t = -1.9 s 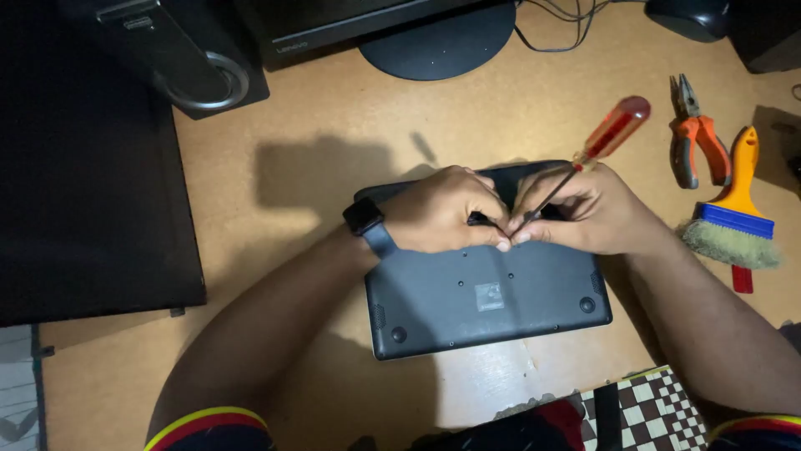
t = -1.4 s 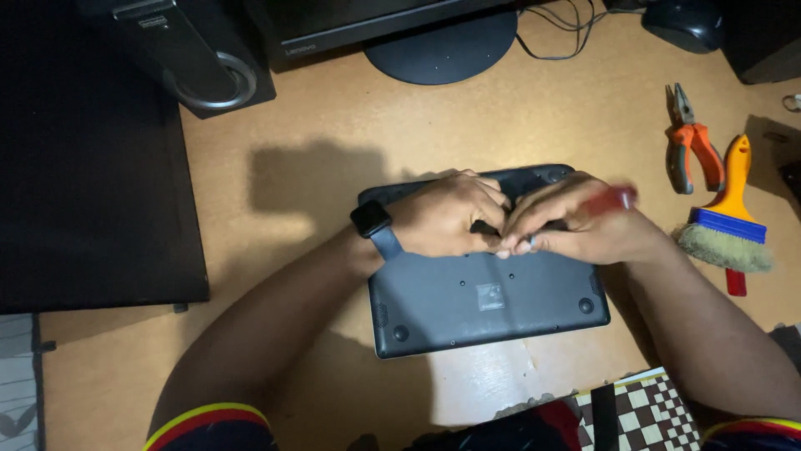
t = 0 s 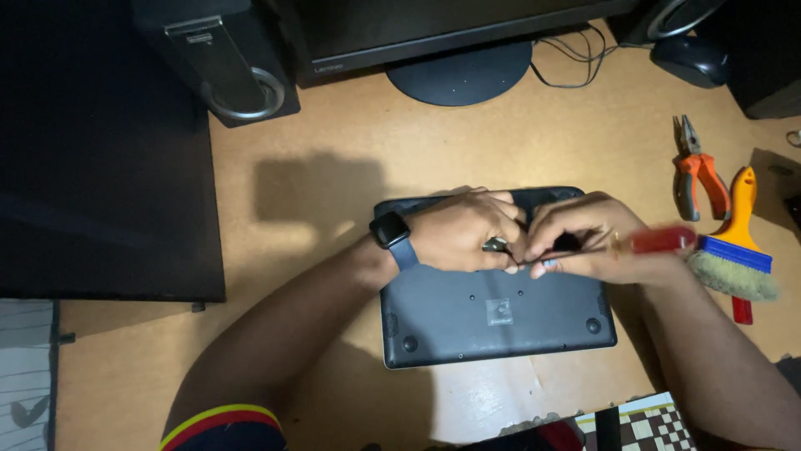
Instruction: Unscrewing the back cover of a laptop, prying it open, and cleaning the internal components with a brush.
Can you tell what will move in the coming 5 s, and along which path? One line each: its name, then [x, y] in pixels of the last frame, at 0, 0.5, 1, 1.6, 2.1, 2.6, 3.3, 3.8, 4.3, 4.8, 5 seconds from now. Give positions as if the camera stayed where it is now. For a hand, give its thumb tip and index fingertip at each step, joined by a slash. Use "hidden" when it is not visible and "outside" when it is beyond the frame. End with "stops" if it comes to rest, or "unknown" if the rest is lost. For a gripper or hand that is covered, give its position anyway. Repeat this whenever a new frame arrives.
red-handled screwdriver: [607, 247] [600, 274] [602, 227] [677, 102] [654, 110] [641, 112] [635, 107] [640, 120] [665, 115] [660, 123] [665, 125]
left hand: [514, 265]/[517, 271] [521, 271]/[520, 267] [523, 280]/[509, 263] [521, 270]/[527, 251] stops
right hand: [534, 282]/[526, 263] [536, 283]/[523, 275] [531, 272]/[517, 259] [587, 173]/[592, 169] [571, 182]/[574, 179] [565, 184]/[569, 176] [566, 189]/[572, 177] [565, 187]/[565, 179] [566, 184]/[561, 172] [563, 188]/[557, 178] [571, 189]/[563, 176]

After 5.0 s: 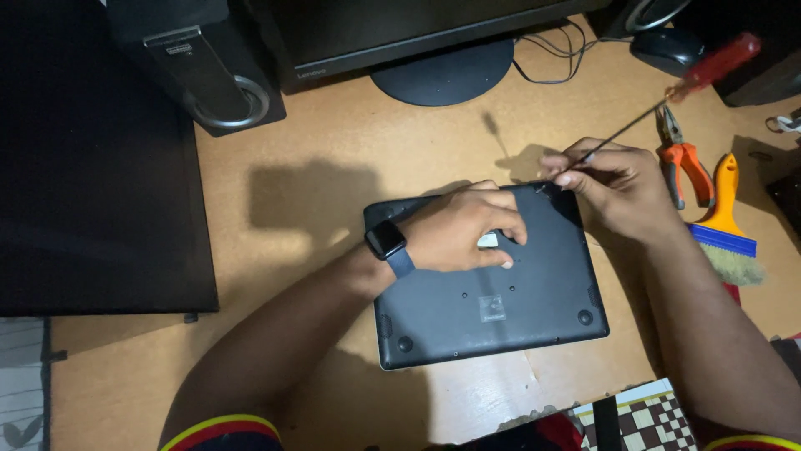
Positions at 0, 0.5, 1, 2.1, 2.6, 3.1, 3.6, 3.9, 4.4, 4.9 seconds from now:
red-handled screwdriver: [645, 115] [667, 82] [635, 81] [617, 125] [640, 112] [762, 169] [730, 194] [721, 195] [697, 184] [661, 193]
left hand: [510, 266]/[517, 246] [507, 257]/[518, 242] [500, 235]/[507, 222] [502, 232]/[510, 217] [502, 234]/[509, 220] [545, 373]/[589, 298] [545, 367]/[592, 296] stops
right hand: [557, 183]/[548, 170] [590, 162]/[602, 157] [576, 166]/[584, 163] [562, 189]/[568, 186] [565, 186]/[566, 184] [629, 224]/[610, 223] [621, 231]/[608, 229] [613, 229]/[612, 237] [599, 234]/[609, 239] [590, 233]/[596, 240]

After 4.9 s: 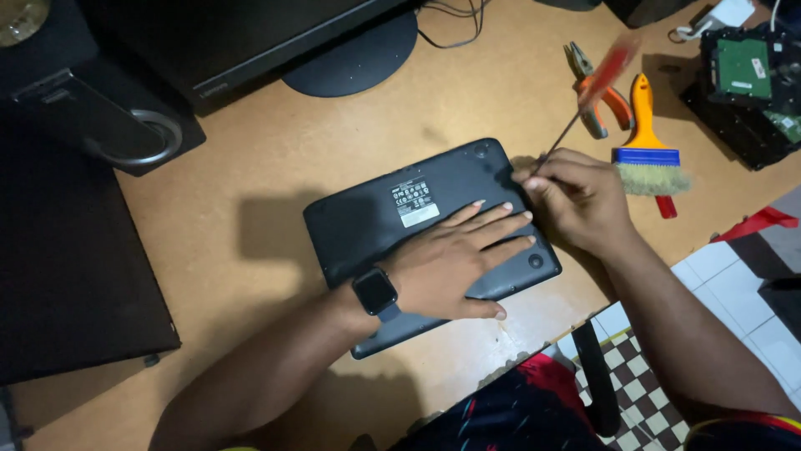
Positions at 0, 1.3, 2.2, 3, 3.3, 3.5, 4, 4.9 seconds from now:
red-handled screwdriver: [571, 124] [687, 227] [651, 218] [585, 203] [568, 210] [596, 245] [570, 258] [478, 280]
left hand: [504, 314]/[529, 240] [589, 259]/[607, 252] [587, 262]/[575, 260] [531, 271]/[533, 270] [530, 276]/[518, 275] [533, 286]/[535, 286] [534, 298]/[531, 290] [441, 330]/[444, 331]
right hand: [518, 178]/[526, 184] [576, 262]/[580, 262] [567, 268]/[576, 267] [521, 280]/[528, 275] [590, 267]/[583, 247] [554, 275]/[566, 259] [553, 288]/[554, 262] [469, 313]/[452, 300]

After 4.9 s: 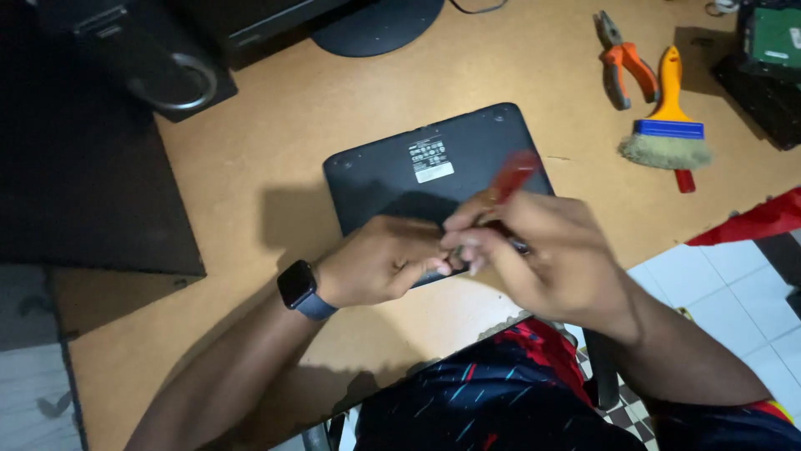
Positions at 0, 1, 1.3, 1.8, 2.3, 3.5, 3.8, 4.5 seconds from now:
red-handled screwdriver: [483, 214] [391, 268] [340, 242] [325, 249] [312, 271] [405, 208] [608, 134] [640, 173]
left hand: [445, 263]/[448, 270] [394, 284]/[405, 274] [364, 284]/[372, 290] [360, 284]/[368, 294] [357, 287]/[370, 291] [381, 308]/[377, 258] [398, 298]/[397, 237] [397, 267]/[379, 207]
right hand: [471, 235]/[456, 225] [393, 275]/[384, 256] [348, 248]/[342, 237] [342, 256]/[345, 247] [329, 269]/[312, 257] [434, 214]/[427, 227] [616, 136]/[616, 125] [580, 187]/[587, 144]

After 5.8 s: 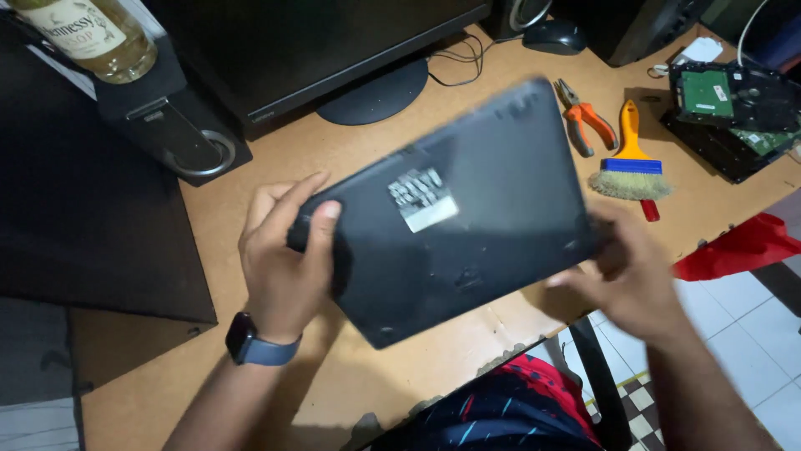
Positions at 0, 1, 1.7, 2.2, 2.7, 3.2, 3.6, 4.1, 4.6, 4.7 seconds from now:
laptop: [444, 219] [467, 229] [461, 235] [469, 236] [479, 231] [474, 229] [469, 228] [472, 222] [464, 222] [461, 224]
black laptop back cover: [444, 219] [463, 239] [460, 250] [467, 249] [477, 246] [472, 244] [467, 243] [470, 239] [462, 240] [461, 242]
left hand: [327, 204]/[324, 177] [462, 380]/[477, 335] [392, 269]/[369, 222] [399, 280]/[368, 251] [410, 287]/[380, 259] [407, 288]/[372, 258] [404, 285]/[370, 261] [402, 287]/[369, 266] [400, 286]/[368, 251] [399, 287]/[373, 247]
right hand: [550, 277]/[570, 206] [468, 229]/[429, 198] [632, 170]/[636, 139] [597, 185]/[639, 164] [603, 174]/[625, 165] [592, 172]/[626, 158] [594, 180]/[628, 150] [589, 172]/[617, 151] [595, 152]/[593, 159] [577, 167]/[576, 168]

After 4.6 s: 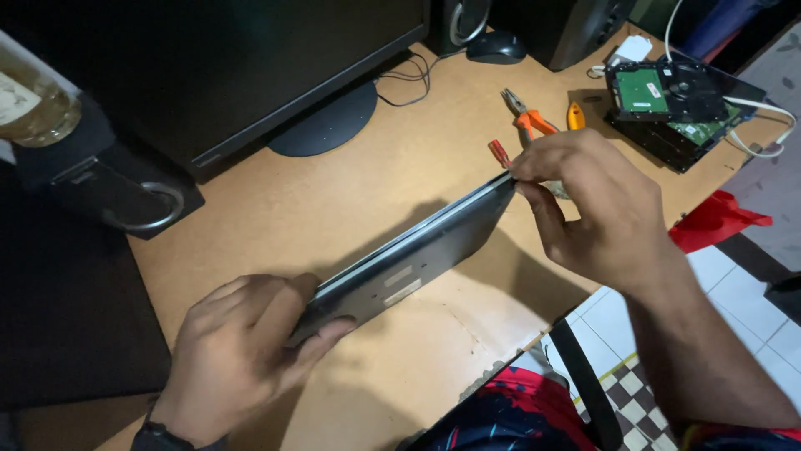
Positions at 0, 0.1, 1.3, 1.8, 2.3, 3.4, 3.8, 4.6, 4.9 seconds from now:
laptop: [405, 254] [403, 256] [385, 256] [391, 238] [394, 239] [336, 249] [351, 289] [373, 298] [373, 298]
black laptop back cover: [405, 273] [404, 276] [376, 291] [385, 282] [386, 287] [591, 258] [576, 197] [572, 210] [576, 185]
left hand: [350, 328]/[313, 295] [347, 330]/[317, 291] [293, 307]/[311, 307] [306, 270]/[337, 270] [296, 275]/[325, 276] [245, 256]/[264, 280] [273, 330]/[276, 354] [294, 346]/[293, 345] [305, 401]/[337, 311]
right hand: [526, 169]/[524, 177] [511, 185]/[508, 187] [406, 273]/[400, 271] [404, 271]/[422, 224] [414, 274]/[414, 240] [701, 262]/[681, 277] [666, 238]/[668, 257] [667, 246]/[645, 262] [692, 244]/[681, 224]

